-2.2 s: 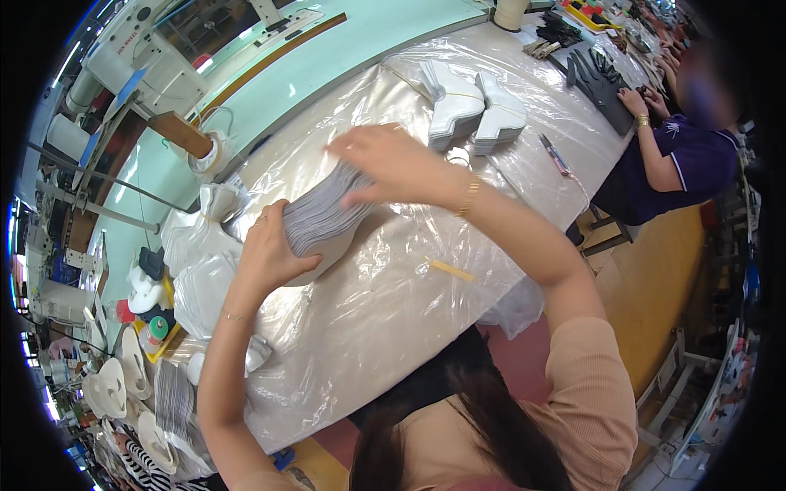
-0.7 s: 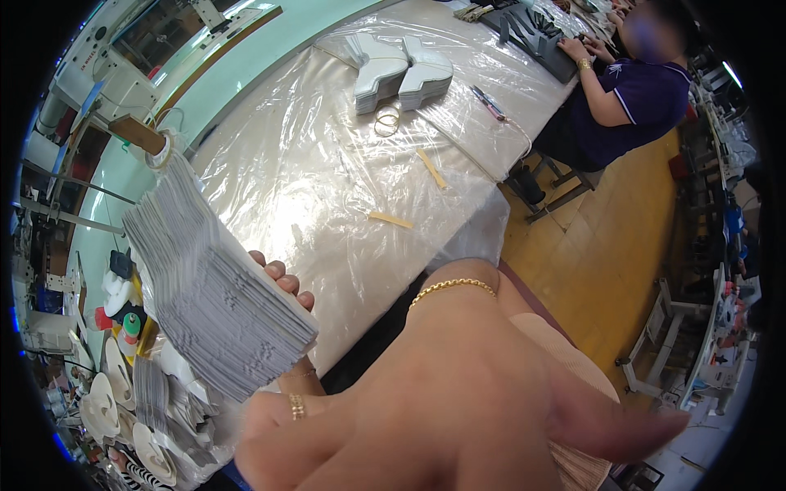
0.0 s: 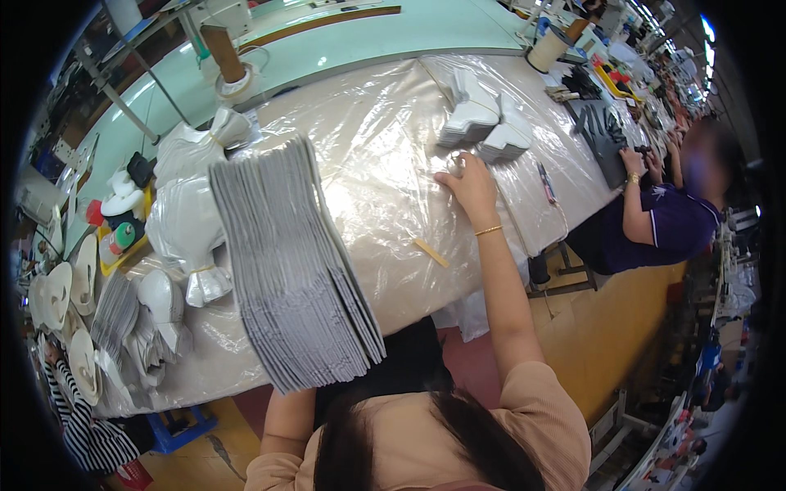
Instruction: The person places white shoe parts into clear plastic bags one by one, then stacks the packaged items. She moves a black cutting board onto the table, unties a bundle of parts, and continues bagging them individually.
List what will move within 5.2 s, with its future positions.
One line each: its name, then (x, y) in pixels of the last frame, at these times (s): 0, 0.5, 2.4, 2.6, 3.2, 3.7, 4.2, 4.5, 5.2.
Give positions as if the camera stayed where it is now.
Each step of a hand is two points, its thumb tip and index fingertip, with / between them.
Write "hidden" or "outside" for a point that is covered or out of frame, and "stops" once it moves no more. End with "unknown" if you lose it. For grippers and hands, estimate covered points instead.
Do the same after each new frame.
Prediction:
thick stack of grey-white shoe parts: (295, 264) (301, 264) (349, 322) (341, 339) (231, 259) (244, 242) (292, 278) (287, 285) (308, 335)
yellow rubber band: (460, 164) (458, 164) (415, 226) (336, 302) (257, 277) (331, 291) (331, 356) (326, 365) (306, 351)
yellow rubber band: (464, 159) (463, 161) (427, 231) (434, 239) (450, 257) (410, 211) (361, 236) (357, 249) (341, 297)
left hand: (285, 293)/(328, 258) (284, 283)/(323, 267) (310, 349)/(340, 302) (326, 343)/(339, 310) (222, 288)/(244, 251) (244, 319)/(254, 263) (255, 328)/(304, 247) (252, 324)/(307, 265) (284, 353)/(306, 317)
right hand: (440, 174)/(463, 155) (455, 164)/(465, 165) (408, 313)/(391, 166) (385, 368)/(274, 286) (466, 241)/(467, 268) (464, 164)/(437, 132) (350, 300)/(336, 174) (357, 310)/(324, 195) (412, 345)/(357, 296)

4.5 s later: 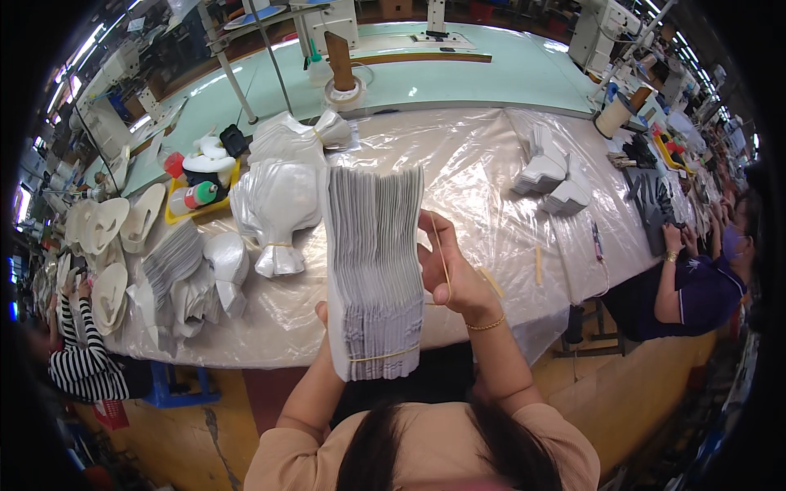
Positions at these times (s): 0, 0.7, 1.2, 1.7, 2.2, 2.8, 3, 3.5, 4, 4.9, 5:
thick stack of grey-white shoe parts: (376, 270) (376, 322) (383, 242) (423, 105) (416, 74) stops
medium banded stack of white shoe parts: (540, 164) (540, 164) (540, 164) (540, 164) (540, 164) (540, 164) (535, 172) (512, 137) (447, 76) (453, 70) (453, 70)
small banded stack of white shoe parts: (567, 190) (567, 190) (567, 190) (567, 190) (567, 190) (567, 190) (567, 190) (567, 190) (567, 190) (561, 180) (554, 166)
yellow rubber band: (383, 354) (366, 338) (371, 266) (419, 106) (413, 69) hidden hidden hidden hidden hidden hidden
yellow rubber band: (441, 255) (420, 290) (392, 203) (420, 76) (410, 50) hidden hidden hidden hidden hidden hidden
left hand: (324, 301)/(383, 265) (350, 331)/(371, 310) (353, 261)/(367, 252) (412, 101)/(409, 108) (403, 58)/(403, 66) (396, 116)/(374, 103) (412, 148)/(400, 123) (414, 153)/(405, 132) (410, 155)/(406, 143) stops
right hand: (439, 299)/(419, 206) (474, 341)/(437, 291) (455, 258)/(449, 248) (448, 226)/(446, 220) (438, 241)/(441, 232) (554, 162)/(561, 161) (536, 160)/(561, 164) (522, 124)/(535, 119) (453, 68)/(468, 74) (566, 179)/(582, 186) (558, 169)/(575, 170)

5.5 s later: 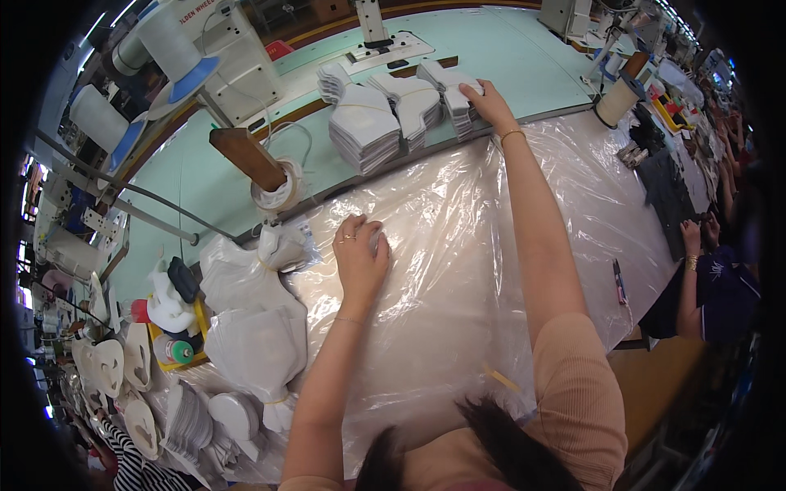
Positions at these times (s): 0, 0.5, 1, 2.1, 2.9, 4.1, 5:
left hand: (382, 237)/(378, 227) (361, 224)/(359, 212) (324, 313)/(311, 278) (347, 445)/(329, 436) (357, 446)/(344, 434) (368, 469)/(351, 461) outside
right hand: (457, 84)/(476, 79) (455, 174)/(476, 145) (511, 362)/(523, 345) (529, 363)/(534, 353) (496, 346)/(491, 325) (252, 461)/(227, 454) (272, 489)/(275, 483)

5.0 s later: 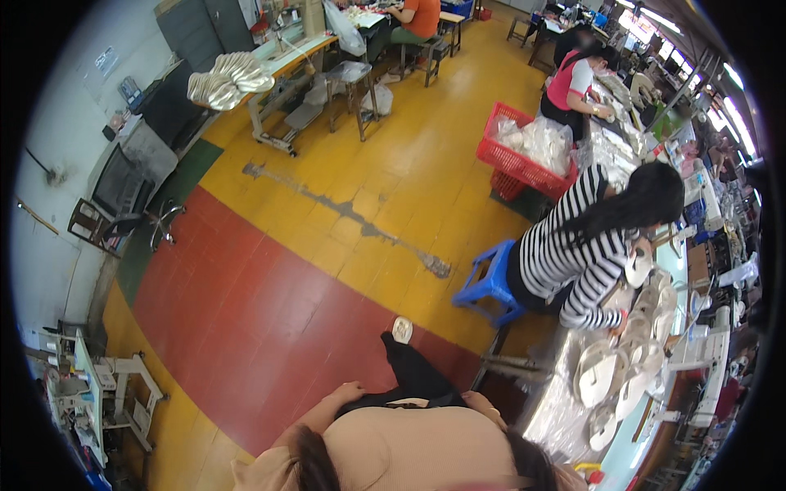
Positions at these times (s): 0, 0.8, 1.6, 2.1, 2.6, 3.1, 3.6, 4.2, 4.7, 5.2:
black cutting board with wooden spike: hidden (636, 209) (636, 209) (636, 209) (636, 209) (633, 214) (635, 211) (643, 206) (636, 158) (605, 110)
crumpled beige cloth: hidden hidden (624, 185) (624, 185) (617, 172) (623, 158) (623, 158) (623, 158) hidden hidden
left hand: (367, 392)/(363, 388) (360, 198)/(357, 201) (490, 158)/(488, 160) (610, 181)/(611, 181) (608, 189)/(610, 189) (612, 193)/(609, 188) (615, 191)/(613, 184) (634, 193)/(628, 198) (598, 146)/(596, 156) (586, 121)/(589, 139)
right hand: (463, 398)/(462, 399) (457, 289)/(460, 292) (526, 160)/(530, 164) (586, 176)/(585, 183) (613, 184)/(612, 193) (609, 225)/(605, 240) (617, 220)/(606, 237) (636, 226)/(633, 232) (631, 149)/(633, 161) (560, 78)/(568, 86)

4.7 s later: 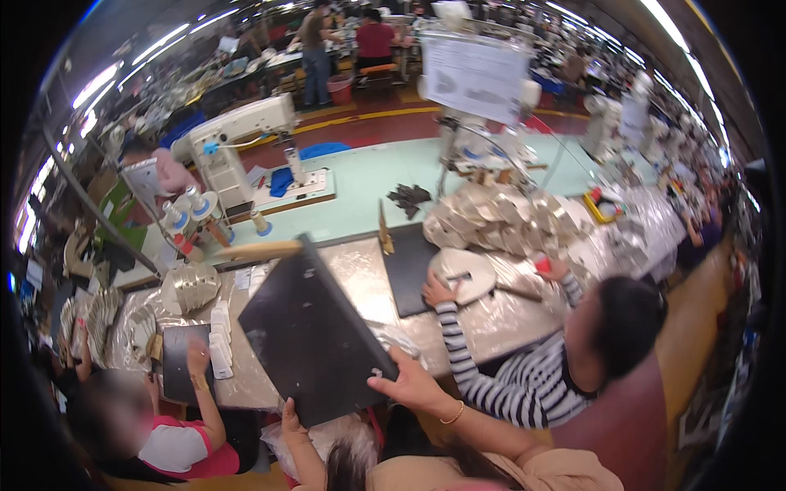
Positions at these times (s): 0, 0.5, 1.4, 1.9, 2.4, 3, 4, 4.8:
black cutting board with wooden spike: (313, 338) (417, 488) (655, 454) (672, 418) (682, 351) (682, 284) (652, 248) (648, 240)
left hand: (288, 396)/(294, 386) (354, 473)/(366, 447) (655, 434)/(646, 435) (674, 402)/(665, 405) (680, 340)/(671, 348) (679, 293)/(671, 298) (656, 261)/(645, 265) (649, 233)/(647, 224)
right hand: (370, 381)/(382, 362) outside (649, 476)/(642, 475) (668, 441)/(660, 446) (687, 368)/(680, 375) (693, 282)/(689, 286) (663, 240)/(661, 249) (651, 225)/(649, 219)

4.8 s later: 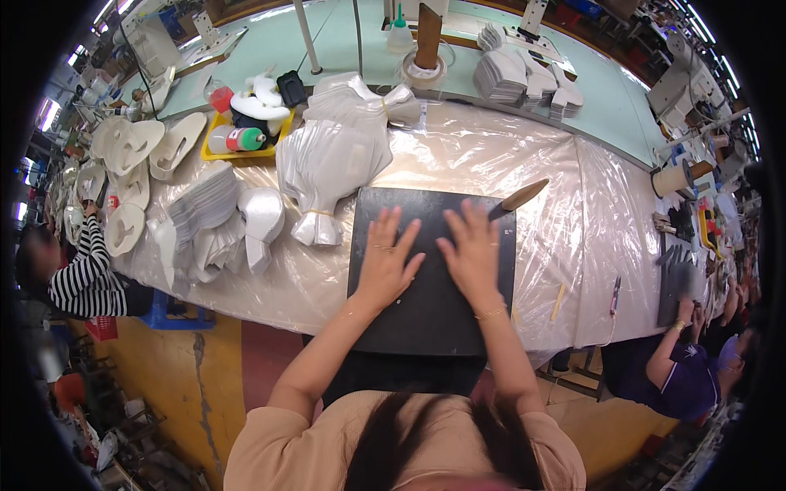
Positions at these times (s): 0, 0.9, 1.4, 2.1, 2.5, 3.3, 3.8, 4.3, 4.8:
fanned bundle of glossy white shoe parts: (322, 169) (322, 169) (326, 164) (318, 181) (400, 241) (400, 261) (410, 265) (409, 263) (415, 253)
yellow rubber band: (318, 212) (318, 212) hidden hidden hidden (390, 305) (417, 307) (423, 331) (421, 371)
left hand: (420, 254)/(414, 220) (430, 259)/(429, 229) (350, 204)/(311, 166) (324, 196)/(299, 164) (384, 293)/(338, 217) (386, 279)/(402, 288) (422, 287)/(434, 295) (420, 286)/(436, 282) (432, 266)/(450, 265)
right hand: (451, 235)/(459, 212) (437, 238)/(443, 213) (445, 236)/(454, 209) (443, 230)/(454, 207) (457, 231)/(459, 216) (416, 316)/(412, 303) (435, 313)/(435, 309) (450, 340)/(450, 339) (422, 409)/(421, 405)

